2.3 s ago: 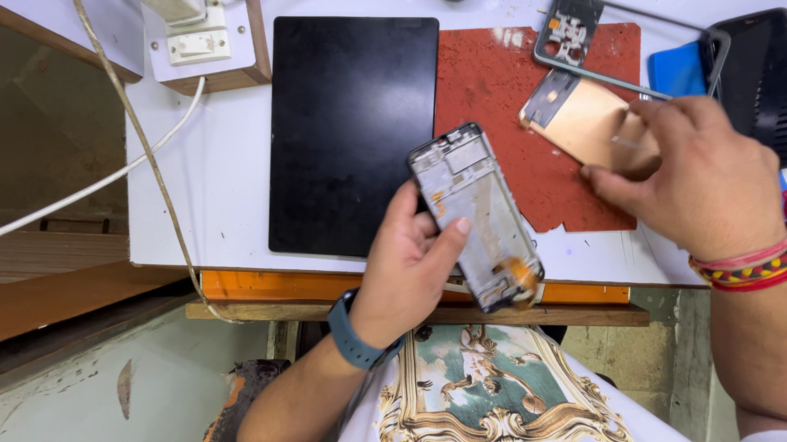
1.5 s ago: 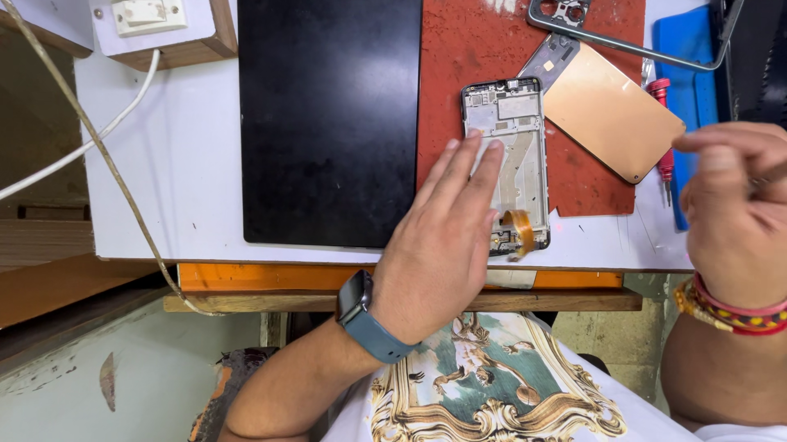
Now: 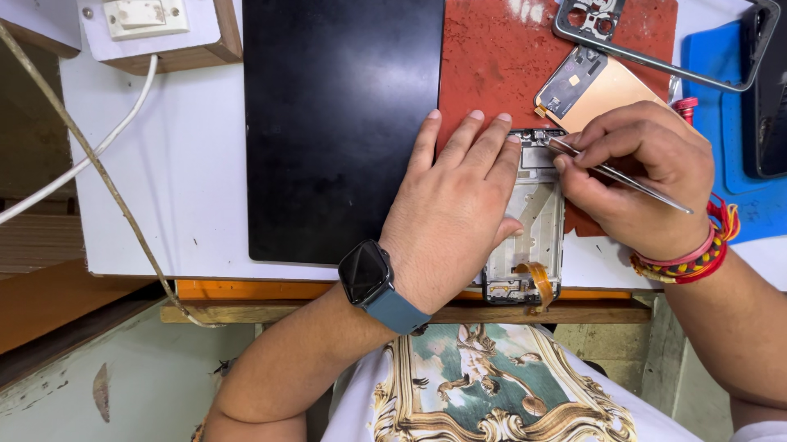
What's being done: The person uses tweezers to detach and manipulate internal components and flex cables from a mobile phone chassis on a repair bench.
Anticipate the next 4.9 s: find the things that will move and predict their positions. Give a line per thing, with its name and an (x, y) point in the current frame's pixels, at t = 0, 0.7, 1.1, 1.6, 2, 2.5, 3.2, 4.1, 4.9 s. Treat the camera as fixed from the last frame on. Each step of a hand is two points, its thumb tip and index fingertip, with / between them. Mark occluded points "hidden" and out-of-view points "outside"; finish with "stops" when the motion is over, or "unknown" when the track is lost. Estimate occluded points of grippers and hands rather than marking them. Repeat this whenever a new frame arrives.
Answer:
curved metal tweezers: (621, 177) (631, 169) (640, 156) (633, 169) (598, 204) (582, 214) (728, 236) hidden hidden
gray hollow phone frame: (664, 34) (664, 34) (664, 34) (664, 34) (664, 34) (664, 34) (664, 34) (658, 39) (645, 30)
right hand: (560, 155)/(590, 158) (569, 158)/(596, 157) (581, 155)/(607, 151) (569, 162)/(596, 159) (554, 183)/(572, 187) (562, 206)/(548, 188) (643, 161)/(651, 154) (745, 53)/(732, 82) (753, 67)/(749, 88)

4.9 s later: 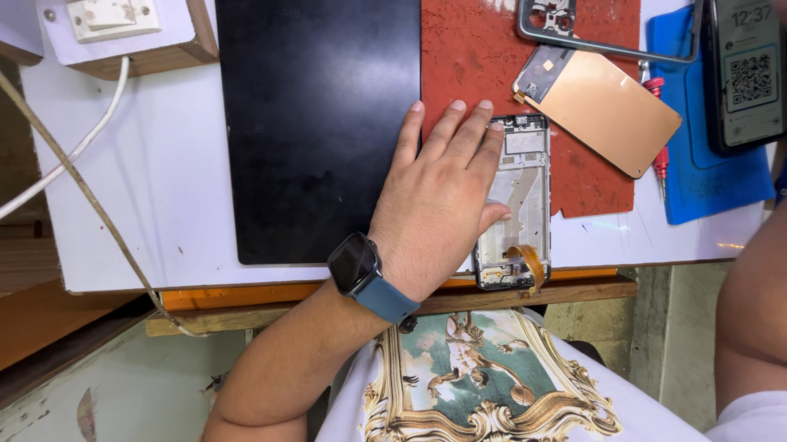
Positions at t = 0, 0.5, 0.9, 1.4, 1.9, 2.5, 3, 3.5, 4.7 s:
curved metal tweezers: hidden hidden hidden (619, 222) (641, 184) (588, 174) (588, 180) (580, 182) (567, 188)
left hand: (503, 214)/(494, 128) (502, 212)/(492, 126) (497, 209)/(490, 127) (509, 123)/(503, 131) (508, 123)/(502, 128) (506, 130)/(501, 132) (498, 129)/(499, 127) (500, 129)/(500, 125) (499, 133)/(510, 80)
right hand: (714, 47)/(711, 67) (720, 63)/(721, 69) (704, 106)/(708, 97) (572, 214)/(590, 200) (593, 178)/(610, 166) (544, 160)/(558, 141) (543, 161)/(561, 143) (538, 156)/(555, 145) (532, 154)/(545, 144)

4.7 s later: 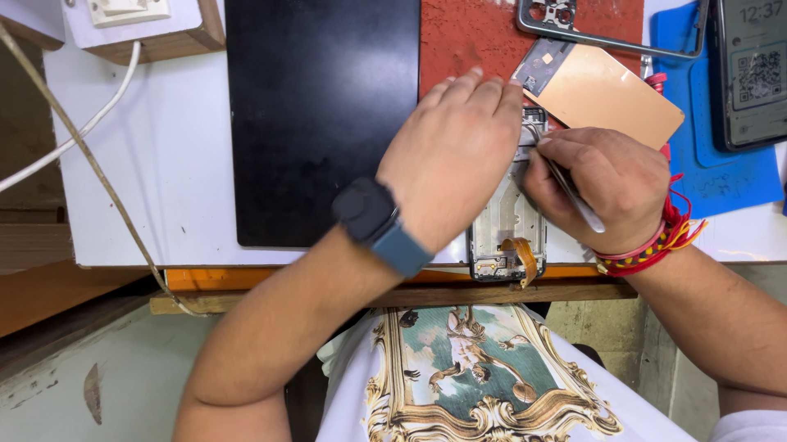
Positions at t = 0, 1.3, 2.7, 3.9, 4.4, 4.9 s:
curved metal tweezers: (567, 184) (628, 126) (606, 157) (592, 157) stops
left hand: (500, 129)/(512, 76) (340, 293)/(334, 291) (518, 300)/(499, 199) (558, 269)/(493, 146) stops
right hand: (533, 151)/(546, 141) (572, 125)/(589, 112) (545, 139)/(569, 143) (534, 138)/(561, 141) stops

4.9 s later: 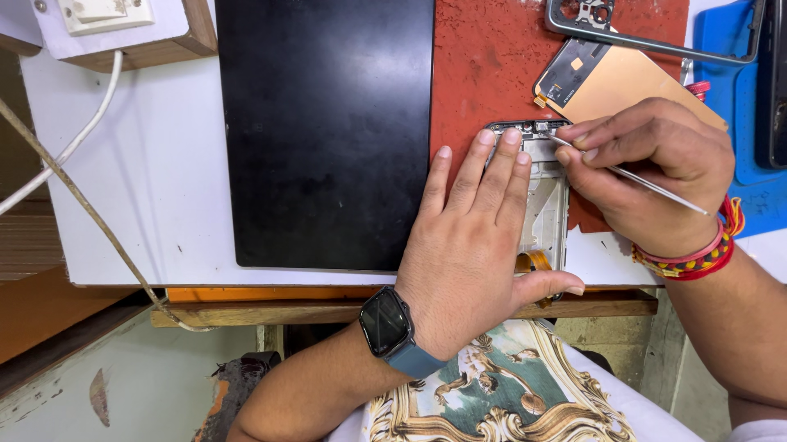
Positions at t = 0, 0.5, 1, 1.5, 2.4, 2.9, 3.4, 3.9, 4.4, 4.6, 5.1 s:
phone chassis with orange flex cable: (531, 209) (533, 209) (533, 210) (531, 211) (531, 209) (521, 201) (513, 200) stops
curved metal tweezers: (628, 174) (585, 222) (589, 232) (585, 215) (661, 161) (665, 162) (672, 165) (671, 163) (666, 177) (650, 203) (661, 205)
left hand: (580, 287)/(516, 154) (577, 285)/(517, 156) (573, 278)/(515, 155) (572, 277)/(518, 155) (616, 294)/(534, 154) (526, 282)/(530, 181) (503, 275)/(521, 178) (505, 279)/(522, 181) (507, 274)/(523, 181) (507, 274)/(523, 181) (508, 286)/(526, 181)
right hand: (561, 149)/(595, 158) (556, 197)/(559, 184) (561, 201)/(552, 184) (561, 195)/(552, 178) (594, 144)/(628, 129) (597, 158)/(625, 151) (598, 163)/(627, 161) (597, 163)/(626, 161) (586, 166)/(618, 170) (575, 187)/(600, 188) (587, 192)/(607, 192)

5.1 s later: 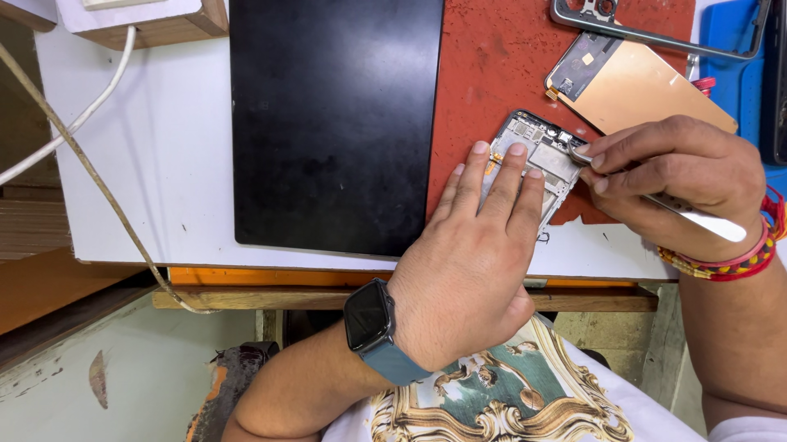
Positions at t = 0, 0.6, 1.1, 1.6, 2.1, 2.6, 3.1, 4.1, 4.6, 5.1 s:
curved metal tweezers: (662, 199) (654, 212) (649, 228) (723, 215) (725, 167) outside outside outside stops
red precision screwdriver: (705, 87) (705, 87) (705, 87) (705, 87) (705, 87) (705, 87) (705, 87) (705, 87) (734, 144) hidden
left hand: (509, 277)/(528, 173) (509, 277)/(528, 172) (507, 277)/(528, 174) (508, 278)/(533, 175) (517, 276)/(540, 182) (519, 309)/(525, 228) (484, 311)/(486, 259) (476, 322)/(485, 282) (524, 319)/(523, 239) (473, 302)/(459, 214)
right hand: (589, 187)/(609, 186) (588, 215)/(589, 196) (601, 213)/(580, 206) (630, 165)/(645, 167) (651, 125)/(686, 97) (739, 29)/(745, 21) (724, 6)/outside (750, 125)/(778, 91) (705, 157)/(754, 101) outside

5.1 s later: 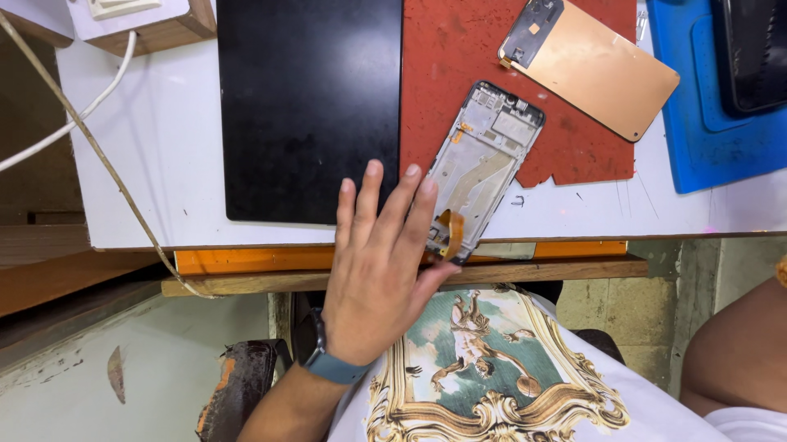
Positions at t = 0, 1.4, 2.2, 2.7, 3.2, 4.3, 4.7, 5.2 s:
phone chassis with orange flex cable: (482, 171) (486, 148) (481, 148) (494, 158) (494, 160) (503, 159) (500, 167) (499, 166)
curved metal tweezers: outside outside outside outside outside (645, 187) (636, 178) (606, 181)
red precision screwdriver: hidden (716, 209) (630, 112) (705, 39) hidden (695, 20) stops
left hand: (456, 272)/(430, 182) (493, 292)/(496, 236) (476, 208)/(468, 145) (459, 206)/(477, 146) (491, 205)/(493, 129) (469, 217)/(511, 153) (457, 218)/(507, 159) (471, 229)/(499, 160)
right hand: (760, 139)/(767, 113) (772, 173)/(748, 209) (625, 140)/(630, 104) (678, 75)/(689, 48) (688, 12)/(699, 8) (620, 189)/(647, 187) (612, 189)/(634, 176) (580, 183)/(604, 170)

